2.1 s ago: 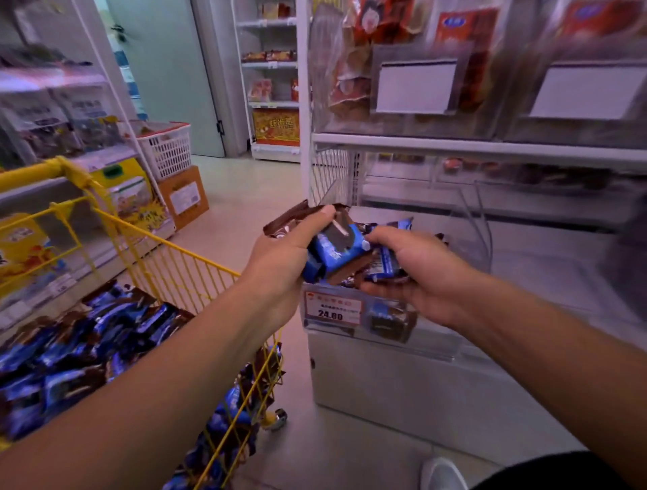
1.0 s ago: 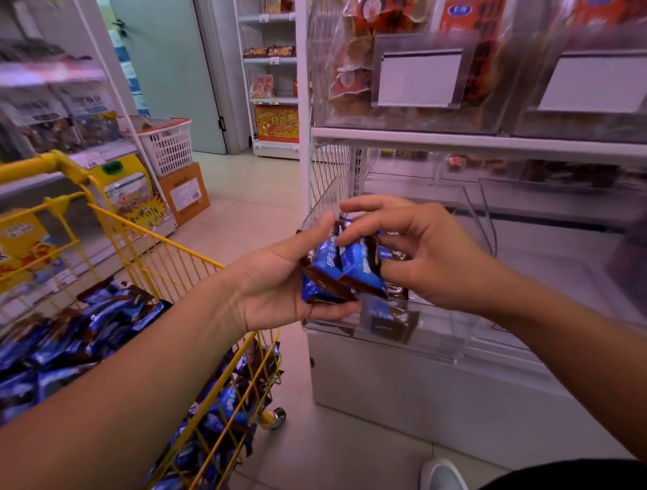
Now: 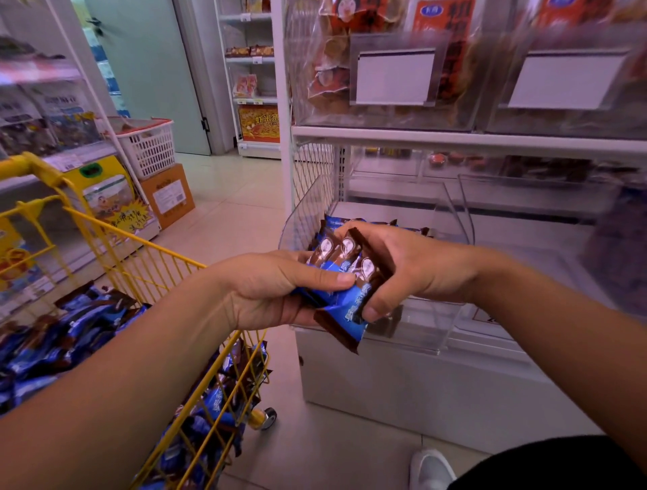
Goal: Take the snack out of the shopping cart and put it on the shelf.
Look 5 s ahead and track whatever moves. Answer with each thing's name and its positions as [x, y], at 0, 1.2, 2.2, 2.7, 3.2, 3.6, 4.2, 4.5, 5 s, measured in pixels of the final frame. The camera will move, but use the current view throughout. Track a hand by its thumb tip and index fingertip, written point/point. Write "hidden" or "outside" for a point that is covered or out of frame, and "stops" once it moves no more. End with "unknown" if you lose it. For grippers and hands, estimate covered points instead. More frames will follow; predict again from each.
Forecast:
bunch of blue and brown snack packets: [342, 286] [408, 257] hidden hidden hidden hidden hidden hidden hidden
bunch of blue and brown snack packets: hidden hidden hidden hidden [95, 337] [73, 338] [232, 258] [333, 262] [374, 241]
left hand: [354, 287]/[364, 285] [344, 252]/[340, 239] [124, 256]/[97, 273] [66, 378]/[36, 324] [70, 358]/[80, 337] [58, 328]/[57, 323] [216, 284]/[238, 274] [332, 271]/[334, 236] [364, 245]/[356, 235]
right hand: [369, 318]/[330, 261] [417, 278]/[421, 263] [133, 369]/[146, 323] [128, 411]/[114, 339] [135, 348]/[141, 352] [142, 403]/[128, 383] [252, 224]/[239, 235] [337, 228]/[322, 229] [386, 222]/[356, 237]

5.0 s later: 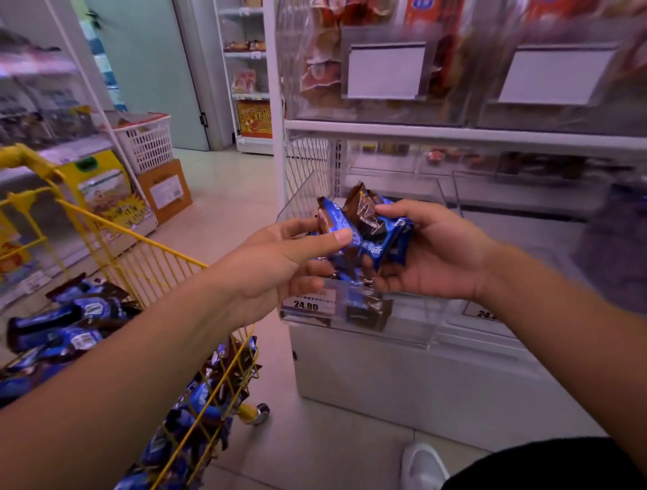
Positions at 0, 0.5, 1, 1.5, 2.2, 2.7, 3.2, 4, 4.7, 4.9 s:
bunch of blue and brown snack packets: [362, 234] [320, 240] [312, 219] [321, 221] [306, 222] [326, 227] [403, 236] [399, 271] hidden hidden
left hand: [350, 238]/[345, 229] [317, 209]/[328, 225] [268, 185]/[324, 212] [300, 215]/[327, 233] [278, 207]/[333, 221] [286, 180]/[333, 194] [355, 236]/[364, 224] [373, 259]/[349, 294] [57, 364]/[33, 321] [53, 401]/[29, 357]
right hand: [375, 216]/[345, 231] [333, 200]/[303, 241] [293, 260]/[299, 222] [317, 258]/[327, 194] [294, 264]/[294, 191] [314, 262]/[315, 208] [409, 263]/[402, 226] [404, 306]/[401, 264] [126, 405]/[114, 333] [163, 401]/[149, 328]

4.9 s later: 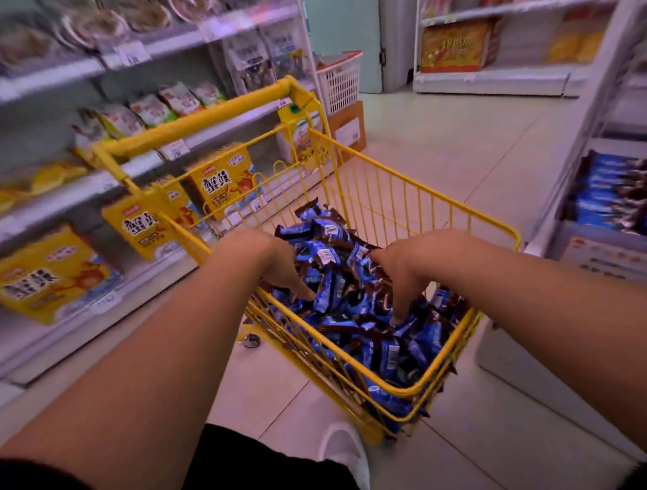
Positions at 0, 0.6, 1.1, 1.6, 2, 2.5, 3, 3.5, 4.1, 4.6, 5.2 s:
blue and brown snack packet: hidden [378, 288] [394, 280] [393, 211] [413, 223] [436, 243] outside outside outside outside outside
blue and brown snack packet: hidden hidden hidden [364, 231] [381, 231] [381, 208] [636, 161] outside outside outside outside
blue and brown snack packet: hidden hidden hidden [335, 280] [348, 286] [344, 203] [555, 195] outside outside outside outside
left hand: [313, 297]/[289, 258] [308, 278]/[304, 264] [311, 299]/[317, 271] [318, 290]/[336, 263] [340, 302]/[345, 280] [370, 164]/[384, 181] [621, 192]/[638, 192] outside outside outside outside
right hand: [396, 328]/[373, 257] [390, 313]/[368, 277] [401, 258]/[397, 259] [395, 212]/[376, 212] [386, 200]/[392, 223] [379, 169]/[387, 182] outside outside outside outside outside

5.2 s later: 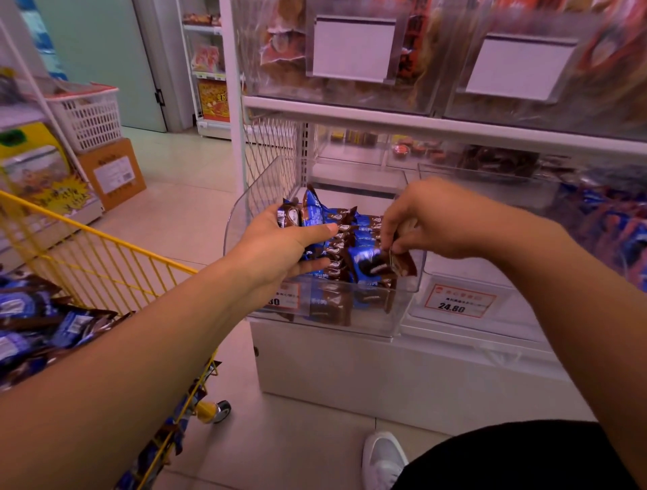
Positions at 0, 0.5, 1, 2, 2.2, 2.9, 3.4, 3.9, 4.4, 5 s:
blue and brown snack packet: [376, 263] [376, 292] [375, 294] hidden hidden hidden hidden hidden hidden hidden
blue and brown snack packet: [314, 210] [317, 214] [348, 228] [375, 287] [373, 300] [371, 304] [370, 306] [378, 312] stops
blue and brown snack packet: [289, 217] [292, 219] [312, 222] [312, 246] [312, 245] [318, 246] [316, 244] [305, 218] [319, 223] [297, 220]
left hand: [334, 229]/[315, 214] [340, 233]/[323, 219] [354, 267]/[343, 219] [327, 264]/[323, 244] [329, 265]/[321, 246] [339, 267]/[334, 247] [333, 267]/[326, 244] [315, 256]/[315, 213] [313, 260]/[299, 243] [302, 259]/[279, 279]
right hand: [392, 252]/[384, 249] [383, 280]/[380, 284] [352, 215]/[341, 218] [367, 296]/[376, 275] [372, 291]/[373, 284] [387, 308]/[383, 296] [361, 300]/[357, 291] [347, 217]/[339, 223] [324, 222]/[326, 206] [315, 203]/[303, 191]

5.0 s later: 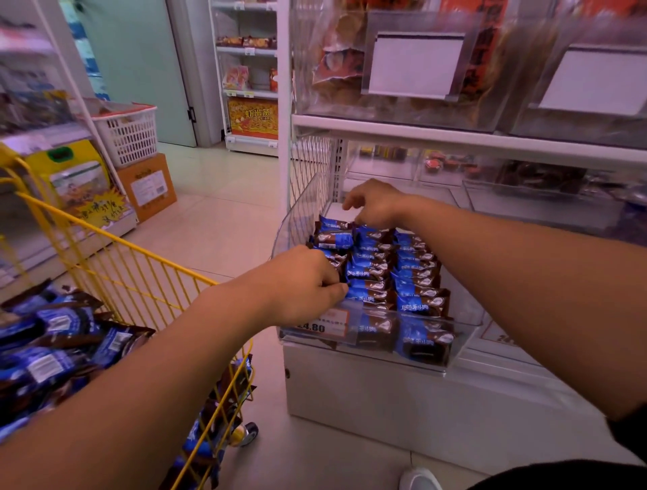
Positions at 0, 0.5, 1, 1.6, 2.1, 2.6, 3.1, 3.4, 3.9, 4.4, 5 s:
yellow shopping cart: [91, 328] [91, 328] [91, 328] [91, 328] [91, 328] [91, 328] [91, 328] [91, 328] [30, 365] [32, 369] [75, 355]
clear plastic display bin: [376, 285] [375, 281] [374, 283] [373, 283] [371, 284] [380, 288] [393, 285] [398, 298] [305, 273] stops
blue and brown snack packet: [336, 238] [336, 208] [366, 228] [337, 209] [330, 207] [343, 229] stops
left hand: [350, 284]/[326, 304] [299, 249]/[295, 213] [289, 240]/[290, 203] [289, 239]/[292, 203] [291, 237]/[293, 201] [337, 302]/[322, 299] [330, 291]/[340, 289] [336, 313]/[351, 293] [161, 326]/[126, 340] [126, 413]/[79, 395] [131, 424]/[105, 419]
right hand: [355, 221]/[342, 209] [343, 222]/[343, 200] [338, 207]/[334, 213] [345, 209]/[347, 203] [351, 198]/[345, 190] [380, 350]/[394, 334] [424, 318]/[418, 321] [408, 332]/[415, 326] [156, 399]/[181, 397] [160, 412]/[221, 391] [150, 420]/[144, 366]

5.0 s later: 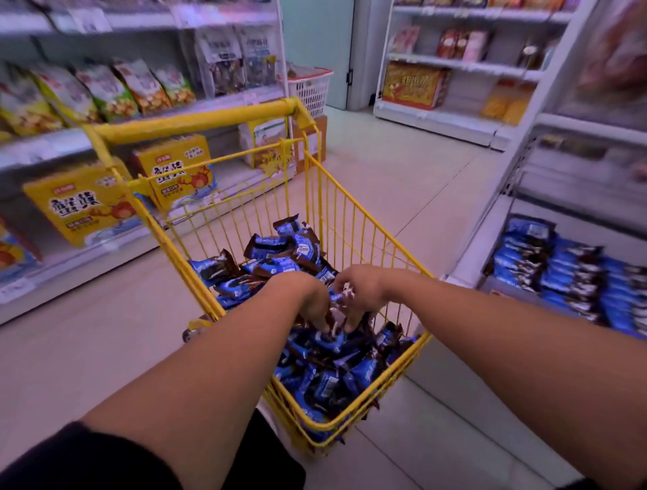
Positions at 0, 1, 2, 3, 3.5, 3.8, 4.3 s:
bunch of blue and brown snack packets: [339, 306] [356, 263] [526, 271] [569, 257] [578, 245] [613, 239] [578, 253]
left hand: [330, 328]/[314, 318] [331, 297]/[339, 286] [557, 240]/[562, 298] [625, 204]/[600, 259] [607, 172]/[598, 234] [563, 190]/[542, 195] [522, 227]/[537, 206]
right hand: [345, 331]/[335, 292] [372, 284]/[380, 268] [556, 291]/[545, 245] [586, 293]/[560, 242] [590, 270]/[576, 220] [591, 256]/[618, 225] [574, 282]/[593, 226]

